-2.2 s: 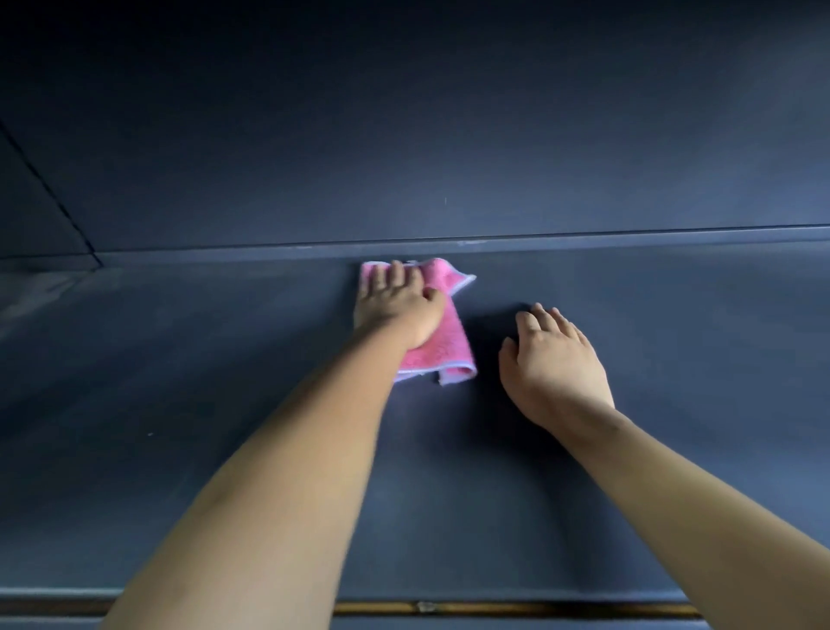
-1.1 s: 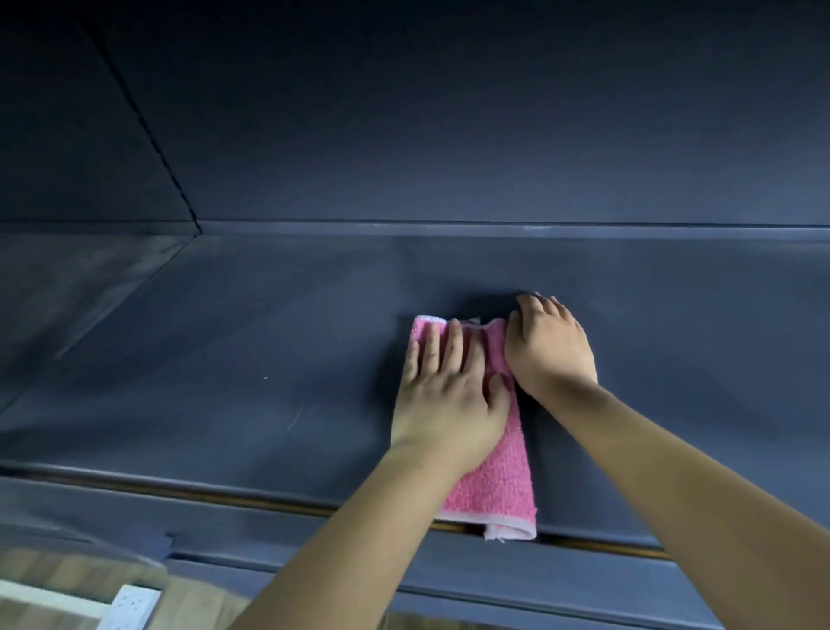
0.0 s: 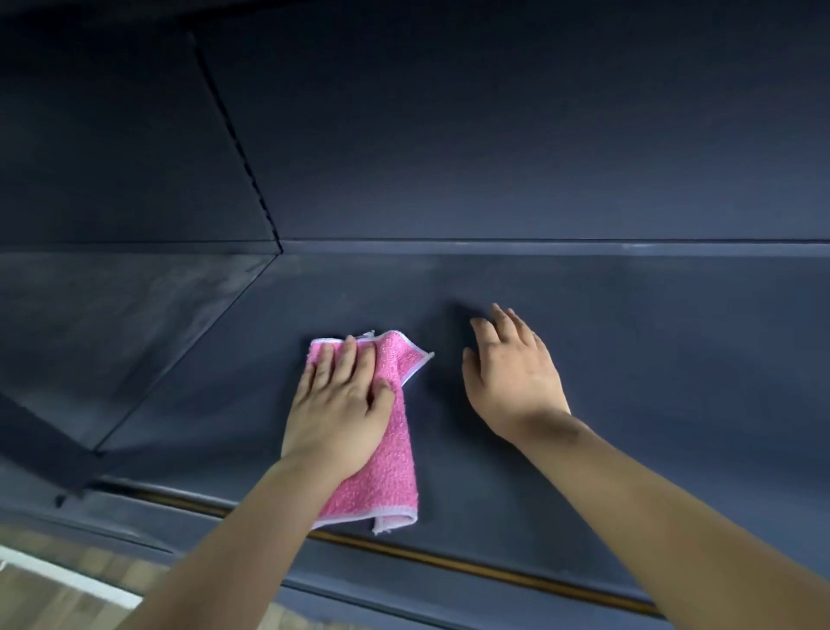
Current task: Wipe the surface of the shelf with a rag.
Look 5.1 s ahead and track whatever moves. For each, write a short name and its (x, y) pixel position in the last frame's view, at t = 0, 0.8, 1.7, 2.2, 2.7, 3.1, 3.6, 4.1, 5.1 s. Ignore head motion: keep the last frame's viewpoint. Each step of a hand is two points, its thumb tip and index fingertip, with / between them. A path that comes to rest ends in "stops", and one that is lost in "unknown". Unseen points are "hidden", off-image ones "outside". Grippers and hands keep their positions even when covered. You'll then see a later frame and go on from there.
pink rag: (363, 431) (455, 331) (442, 327) (435, 312) (397, 338) (361, 322) (332, 300) (298, 312) (287, 347)
left hand: (377, 370)/(364, 323) (472, 303)/(462, 270) (450, 295)/(439, 265) (450, 277)/(443, 251) (412, 300)/(410, 269) (375, 289)/(374, 263) (343, 271)/(340, 250) (305, 286)/(304, 264) (293, 312)/(294, 282)
right hand: (469, 343)/(474, 311) (442, 364)/(478, 311) (435, 363)/(473, 317) (460, 340)/(475, 322) (473, 341)/(478, 316) (472, 341)/(479, 312) (471, 339)/(480, 314) (294, 327)/(320, 312) (292, 331)/(320, 309)

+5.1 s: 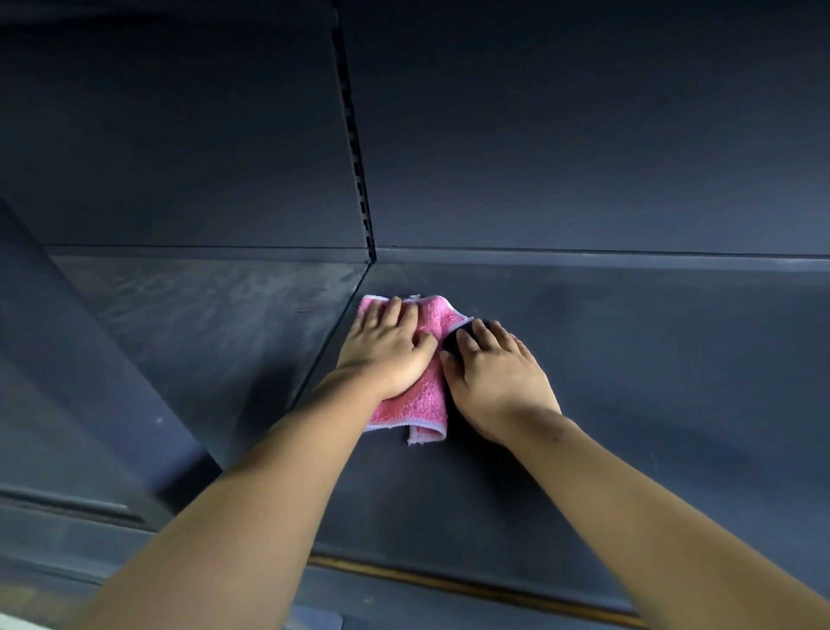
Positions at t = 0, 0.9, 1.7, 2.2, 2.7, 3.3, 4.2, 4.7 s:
pink rag: (407, 368) (386, 369) (414, 509) (372, 433) (361, 569) (367, 537) (376, 531) (438, 543)
left hand: (422, 327)/(410, 293) (399, 332)/(382, 301) (436, 439)/(428, 366) (384, 385)/(360, 342) (367, 491)/(324, 426) outside/(329, 513) (372, 580)/(335, 522) (393, 580)/(380, 504)
right hand: (442, 349)/(453, 324) (445, 353)/(460, 330) (441, 376)/(448, 363) (431, 386)/(457, 348) (403, 573)/(381, 522) (385, 600)/(366, 541) (414, 614)/(372, 549) outside/(433, 556)

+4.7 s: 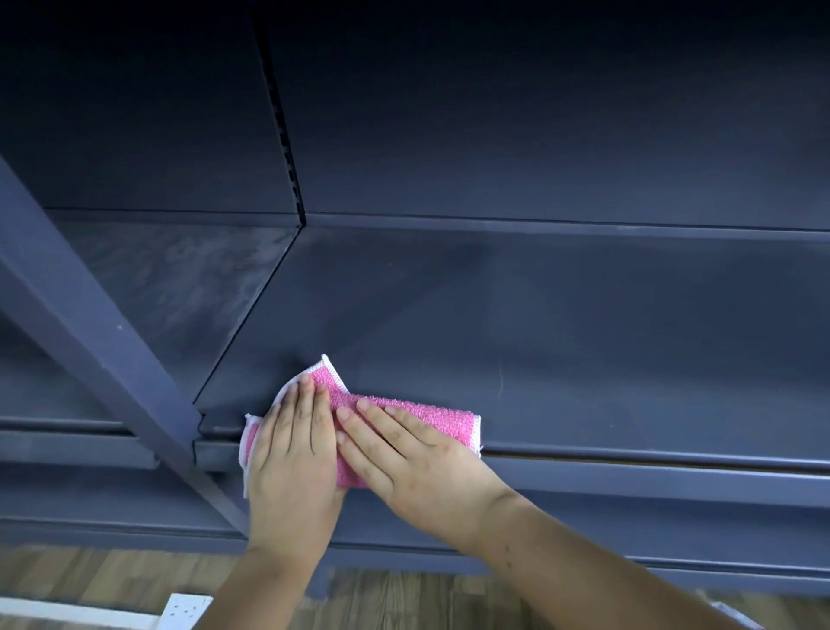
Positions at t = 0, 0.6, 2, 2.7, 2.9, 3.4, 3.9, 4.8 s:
pink rag: (348, 431) (495, 439) (670, 451) outside outside outside outside outside
left hand: (315, 463)/(303, 409) (464, 449)/(445, 408) (667, 456)/(609, 416) outside/(786, 422) outside outside outside outside
right hand: (380, 486)/(342, 437) (536, 484)/(496, 438) (719, 505)/(666, 464) outside outside outside outside outside

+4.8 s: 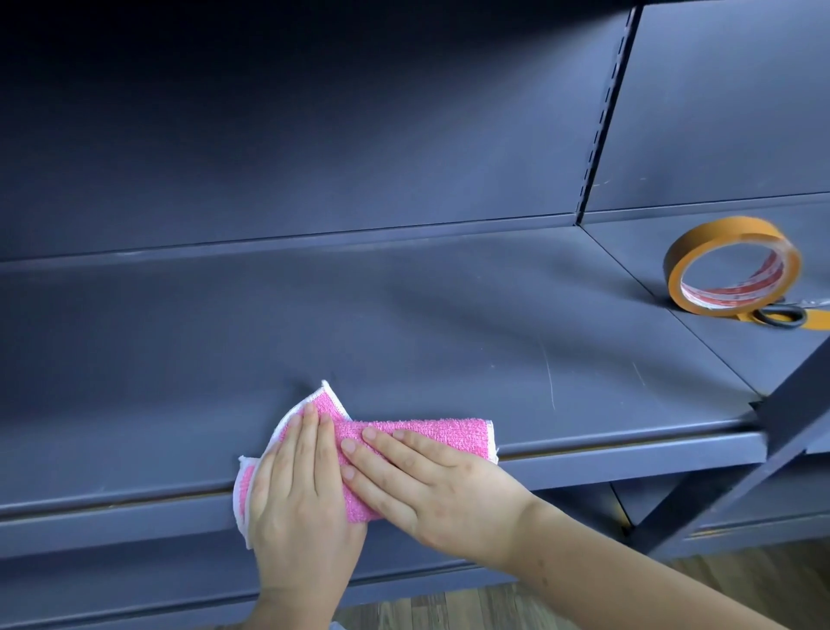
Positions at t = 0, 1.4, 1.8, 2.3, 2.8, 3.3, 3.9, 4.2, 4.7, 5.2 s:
pink rag: (354, 465) (484, 449) (523, 442) (557, 439) (573, 438) (620, 433) (631, 428) (632, 400) (487, 380) (453, 437)
left hand: (331, 455)/(307, 419) (458, 433)/(439, 404) (500, 422)/(473, 404) (533, 420)/(504, 418) (545, 420)/(520, 423) (582, 415)/(556, 421) (632, 512)/(590, 430) (639, 453)/(603, 324) (515, 449)/(459, 324) (440, 459)/(425, 368)
right hand: (398, 470)/(352, 462) (529, 458)/(478, 451) (564, 451)/(518, 435) (597, 442)/(552, 430) (614, 441)/(566, 427) (664, 428)/(616, 402) (675, 446)/(619, 405) (651, 444)/(618, 384) (469, 409)/(456, 340) (502, 573)/(450, 489)

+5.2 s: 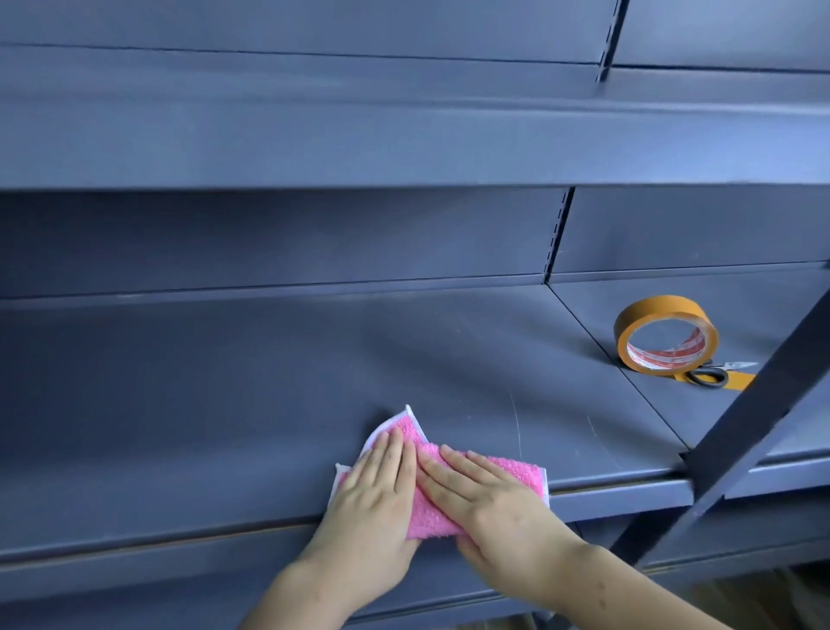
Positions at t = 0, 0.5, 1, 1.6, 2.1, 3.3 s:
pink rag: (434, 483) (396, 506) (254, 361) (37, 41) outside (244, 109)
left hand: (423, 504)/(411, 420) (315, 505)/(360, 467) (107, 314)/(178, 299) outside outside (207, 92)/(217, 84)
right hand: (474, 608)/(430, 531) (459, 497)/(386, 460) (369, 300)/(281, 274) outside outside (222, 87)/(259, 88)

